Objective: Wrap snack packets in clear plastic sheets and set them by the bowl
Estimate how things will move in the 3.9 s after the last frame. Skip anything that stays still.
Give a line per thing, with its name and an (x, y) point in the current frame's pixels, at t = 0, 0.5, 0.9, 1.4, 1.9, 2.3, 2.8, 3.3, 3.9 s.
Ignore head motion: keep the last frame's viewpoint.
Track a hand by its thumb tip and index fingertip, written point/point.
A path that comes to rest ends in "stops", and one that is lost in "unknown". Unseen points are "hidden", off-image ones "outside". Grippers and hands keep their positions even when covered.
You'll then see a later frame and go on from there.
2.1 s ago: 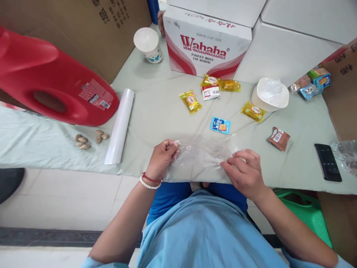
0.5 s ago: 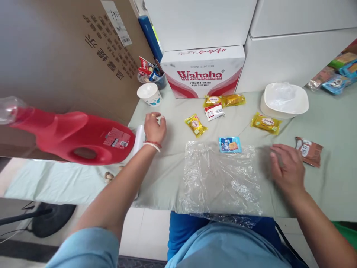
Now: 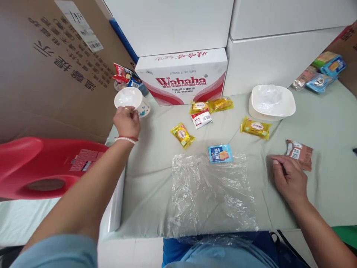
clear plastic sheet: (213, 195) (213, 195) (213, 195) (213, 195) (213, 195) (213, 195) (255, 177) (257, 182) (263, 171)
white paper cup with blue print: (131, 102) (217, 189) (224, 182) (219, 163) (218, 175) (238, 182) outside outside outside
crumpled plastic wad: (128, 99) (212, 183) (217, 181) (313, 74) (295, 83) (283, 89) stops
left hand: (139, 109)/(136, 112) (202, 194)/(214, 192) (207, 192)/(218, 186) (204, 181)/(209, 179) (202, 194)/(210, 189) (219, 201)/(224, 195) (227, 192)/(239, 186) (224, 196)/(228, 190) (169, 155)/(170, 154)
right hand: (273, 163)/(269, 159) (218, 180)/(207, 167) (216, 186)/(211, 174) (302, 88)/(306, 81) unknown

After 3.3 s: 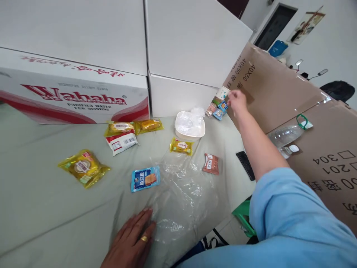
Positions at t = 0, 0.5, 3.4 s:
clear plastic sheet: (184, 201) (185, 189) (170, 220)
clear plastic bowl: outside outside (144, 182)
left hand: (148, 236)/(155, 225) (32, 215)/(41, 211) (127, 199)/(122, 201)
right hand: (231, 112)/(230, 114) (168, 232)/(155, 216) outside

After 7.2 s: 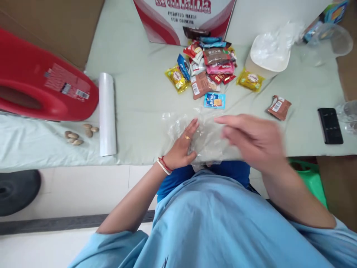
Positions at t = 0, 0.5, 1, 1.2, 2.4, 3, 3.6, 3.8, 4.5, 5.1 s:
clear plastic sheet: (198, 138) (198, 137) (197, 135) (198, 135) (211, 134) (222, 131) (209, 132) (213, 134) (213, 131) (211, 131)
small cream and red snack packet: hidden hidden hidden hidden hidden hidden hidden hidden (250, 63) (252, 79)
left hand: (200, 152)/(201, 123) (183, 150)/(189, 141) (179, 141)/(171, 159) (189, 147)/(181, 157) (194, 137)/(190, 121) (187, 131)/(188, 122) (182, 121)/(181, 108) (183, 123)/(180, 109) (196, 133)/(196, 118) (191, 139)/(192, 123)
right hand: (224, 134)/(210, 125) (210, 139)/(211, 123) (215, 133)/(216, 119) (216, 133)/(217, 119) (227, 127)/(228, 114) (184, 149)/(179, 134) (229, 131)/(227, 122) (238, 105)/(234, 104) (255, 57)/(250, 64) (225, 81)/(224, 70)

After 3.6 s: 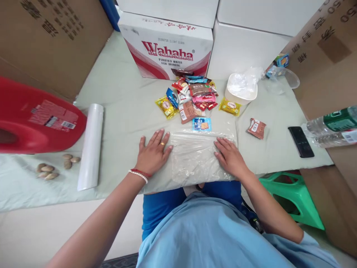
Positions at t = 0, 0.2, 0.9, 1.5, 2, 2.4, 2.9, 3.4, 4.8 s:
pink snack packet: (204, 99) (204, 99) (204, 99) (205, 102) (215, 124) (195, 153) (195, 153) (195, 153) (194, 150)
red snack packet with gold lettering: (206, 106) (206, 106) (206, 106) (206, 106) (206, 106) (206, 106) (214, 109) (203, 131) (201, 149)
small cream and red snack packet: hidden hidden (226, 97) (230, 109) (233, 117) (235, 124) stops
left hand: (171, 146)/(170, 133) (171, 148)/(169, 134) (185, 157)/(185, 142) (180, 163)/(181, 147) stops
right hand: (216, 153)/(214, 144) (221, 129)/(219, 127) (230, 92)/(227, 96) (209, 109)/(207, 100) (222, 112)/(222, 123) (200, 131)/(198, 133) (217, 111)/(213, 107) (210, 131)/(208, 129) (201, 158)/(204, 154)

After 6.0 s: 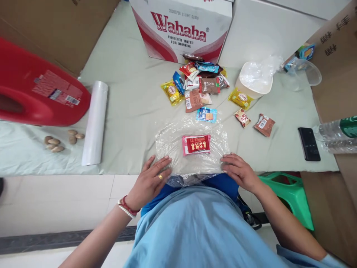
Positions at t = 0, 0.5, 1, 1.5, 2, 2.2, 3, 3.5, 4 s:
clear plastic sheet: (193, 150) (189, 142) (187, 139) (195, 142) (192, 144) (190, 145) (206, 141) (197, 138) (194, 143)
pink snack packet: (187, 146) (187, 146) (198, 141) (197, 142) (196, 144) (196, 143) (201, 141) (197, 138) (194, 142)
left hand: (164, 176)/(172, 173) (155, 135)/(151, 131) (199, 150)/(206, 142) (199, 147)/(203, 141) (176, 157)/(186, 155) (141, 137)/(151, 134) (198, 145)/(202, 144) (199, 144)/(201, 147) (190, 141)/(188, 138)
right hand: (226, 172)/(221, 171) (219, 130)/(217, 131) (193, 118)/(187, 114) (191, 119)/(191, 120) (202, 149)/(190, 147) (202, 151)/(191, 153) (219, 141)/(214, 133) (206, 139)/(204, 141) (202, 144)/(196, 141)

